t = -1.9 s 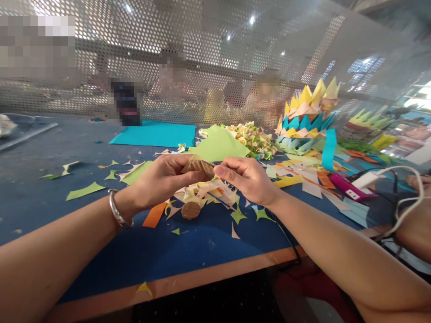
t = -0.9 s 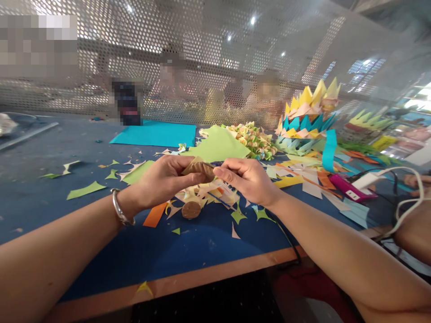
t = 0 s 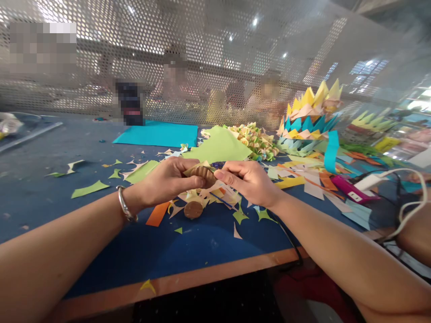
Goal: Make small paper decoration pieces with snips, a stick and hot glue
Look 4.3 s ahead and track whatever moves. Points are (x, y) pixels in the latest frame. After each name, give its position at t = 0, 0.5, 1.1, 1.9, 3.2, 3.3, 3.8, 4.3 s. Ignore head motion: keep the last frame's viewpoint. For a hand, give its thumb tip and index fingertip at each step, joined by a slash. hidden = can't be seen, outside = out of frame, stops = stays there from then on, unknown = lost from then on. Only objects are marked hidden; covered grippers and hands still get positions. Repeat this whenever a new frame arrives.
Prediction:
red-handled snips: (216, 170) (216, 171) (216, 172) (217, 172) (224, 162) (221, 161) (218, 165) (218, 166)
left hand: (209, 184)/(213, 188) (210, 183)/(213, 188) (211, 184)/(213, 191) (205, 187)/(205, 198) (215, 170)/(217, 173) (214, 171)/(217, 173) (213, 175)/(216, 181) (211, 175)/(213, 180)
right hand: (215, 177)/(236, 188) (214, 179)/(237, 188) (214, 178)/(237, 188) (214, 179)/(236, 188) (217, 169)/(225, 176) (220, 165)/(226, 178) (218, 167)/(237, 183) (218, 168)/(235, 184)

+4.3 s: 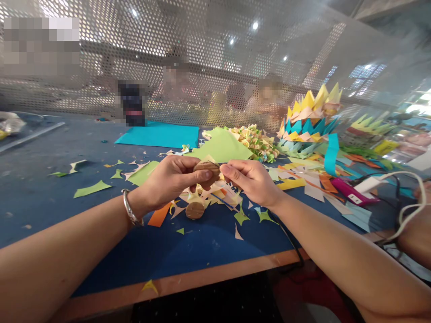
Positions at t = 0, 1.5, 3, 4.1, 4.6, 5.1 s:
larger brown cardboard disc: (207, 171) (204, 171) (205, 174) (203, 179) (203, 182) (201, 188)
red-handled snips: (220, 167) (220, 167) (219, 169) (217, 172) (219, 176) (224, 166)
left hand: (214, 176)/(216, 181) (212, 177)/(216, 181) (214, 180)/(219, 183) (208, 186)/(214, 191) (206, 190)/(215, 193) (200, 182)/(199, 176)
right hand: (220, 169)/(237, 185) (221, 170)/(240, 186) (219, 170)/(237, 188) (215, 180)/(237, 189) (216, 179)/(237, 191) (221, 171)/(240, 183)

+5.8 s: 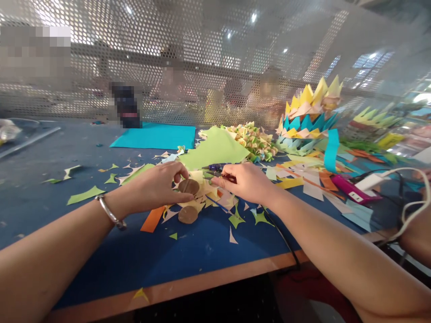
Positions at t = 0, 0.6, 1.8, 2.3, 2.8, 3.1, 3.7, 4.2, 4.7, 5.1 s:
larger brown cardboard disc: (189, 188) hidden hidden hidden hidden hidden (148, 173) (148, 173) (148, 173) hidden
red-handled snips: (221, 178) (227, 185) (223, 187) (221, 191) (221, 182) hidden hidden hidden hidden hidden
pale yellow-green paper circle: hidden hidden (188, 164) (183, 165) (189, 167) (197, 175) stops
left hand: (191, 195)/(185, 181) (186, 184)/(186, 178) (189, 155)/(187, 157) (184, 155)/(180, 163) (193, 162)/(192, 167) (203, 172)/(201, 178) (207, 181)/(208, 187) (204, 177)/(205, 187) (205, 179)/(201, 190) (201, 176)/(197, 189)
right hand: (213, 180)/(232, 186) (216, 189)/(231, 191) (217, 191)/(229, 191) (218, 195)/(226, 192) (212, 184)/(220, 185) (207, 188)/(205, 186) (207, 183)/(210, 188) (205, 180)/(212, 186) stops

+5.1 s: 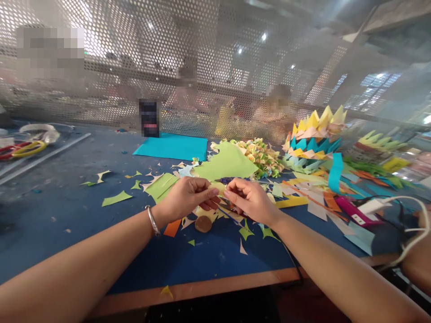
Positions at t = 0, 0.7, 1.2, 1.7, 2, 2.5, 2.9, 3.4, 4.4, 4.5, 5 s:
thin stick: hidden hidden hidden hidden hidden (211, 187) (217, 193) (221, 195) hidden hidden hidden
left hand: (221, 191)/(216, 201) (218, 203)/(215, 205) (212, 201)/(203, 202) (216, 199)/(219, 196) (214, 196)/(213, 196) (219, 194)/(217, 188) (221, 196)/(219, 199) (223, 193)/(222, 198) (226, 198)/(225, 204) stops
right hand: (224, 193)/(230, 199) (221, 203)/(225, 204) (221, 203)/(228, 203) (222, 205)/(230, 205) (226, 201)/(231, 201) (226, 199)/(221, 197) (224, 204)/(220, 203) (225, 200)/(226, 203) (223, 197)/(227, 198) (222, 198)/(227, 198) (222, 196)/(224, 192)

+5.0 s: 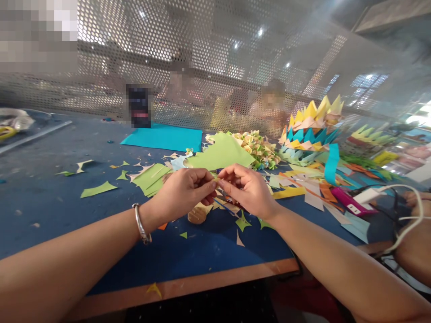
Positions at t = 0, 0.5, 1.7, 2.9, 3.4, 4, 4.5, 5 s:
left hand: (223, 185)/(218, 195) (225, 190)/(221, 193) (222, 184)/(219, 188) (215, 185)/(209, 195) (215, 189)/(202, 201) (178, 167)/(176, 171) (182, 169)/(183, 173) (175, 159)/(178, 160)
right hand: (217, 184)/(219, 181) (218, 184)/(220, 184) (219, 181)/(220, 184) (217, 187)/(221, 187) (216, 191)/(221, 192) (213, 199)/(216, 201) (213, 205)/(216, 207) (211, 203)/(216, 205)

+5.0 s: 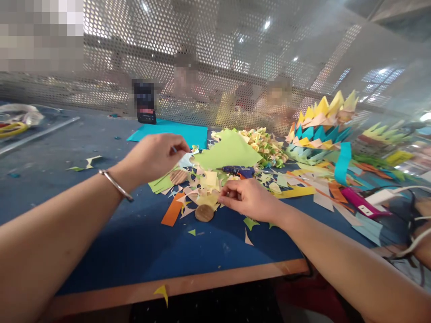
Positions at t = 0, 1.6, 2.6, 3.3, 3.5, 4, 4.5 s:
pale pink paper strip: (323, 200) (323, 200) hidden (242, 161) (211, 160) (218, 174) (194, 151)
left hand: (183, 155)/(186, 157) (187, 150)/(178, 156) (194, 160)/(186, 166) (234, 175)/(234, 192) (219, 168)/(219, 176) (224, 186)/(226, 182) (199, 153)/(199, 156)
right hand: (219, 201)/(224, 203) (294, 174)/(298, 179) (320, 199)/(322, 202) (246, 190)/(242, 196) (209, 192)/(213, 192) (222, 166)/(226, 170) (202, 224)/(206, 210)

